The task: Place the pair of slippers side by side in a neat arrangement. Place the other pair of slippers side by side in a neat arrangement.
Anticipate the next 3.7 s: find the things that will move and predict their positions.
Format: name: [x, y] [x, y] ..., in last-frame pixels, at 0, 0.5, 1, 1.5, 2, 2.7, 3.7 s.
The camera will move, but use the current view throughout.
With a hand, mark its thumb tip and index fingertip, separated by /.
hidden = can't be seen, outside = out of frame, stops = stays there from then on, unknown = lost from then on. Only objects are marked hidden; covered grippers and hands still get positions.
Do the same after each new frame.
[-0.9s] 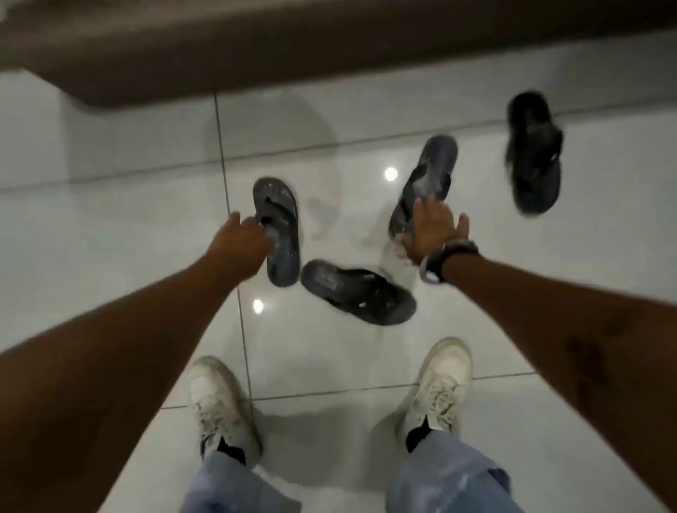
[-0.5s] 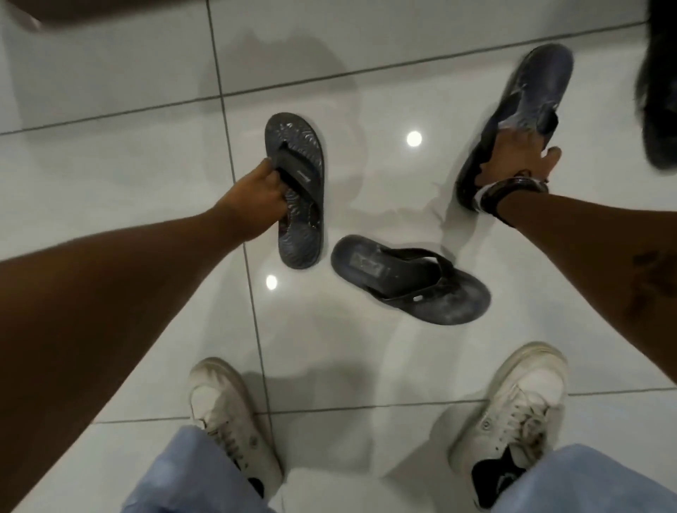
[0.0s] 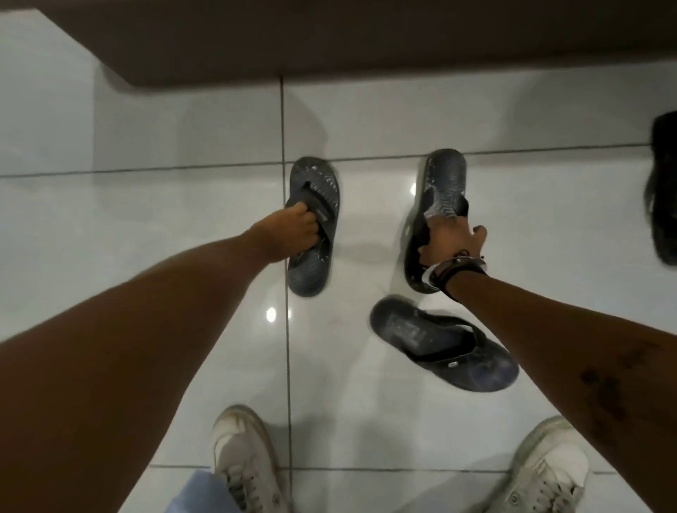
gray textured flip-flop: [313, 226] [284, 205] [259, 251] [254, 237] [255, 238] hidden hidden
gray textured flip-flop: [439, 220] [400, 252] [336, 246] [310, 232] [309, 233] [303, 238] [303, 238]
black flip-flop with heel logo: [444, 345] [444, 345] hidden hidden hidden [435, 341] [623, 222]
black flip-flop with heel logo: [666, 188] [666, 188] [666, 188] [666, 188] [666, 188] [670, 183] [653, 224]
left hand: [290, 243]/[303, 242] [292, 224]/[294, 218] [274, 238]/[272, 235] [272, 220]/[268, 225] [270, 215]/[264, 223] [488, 329]/[470, 334] [675, 229]/[668, 233]
right hand: [424, 252]/[430, 220] [379, 276]/[386, 254] [327, 289]/[323, 272] [287, 261]/[286, 256] [288, 264]/[287, 251] [657, 225]/outside outside

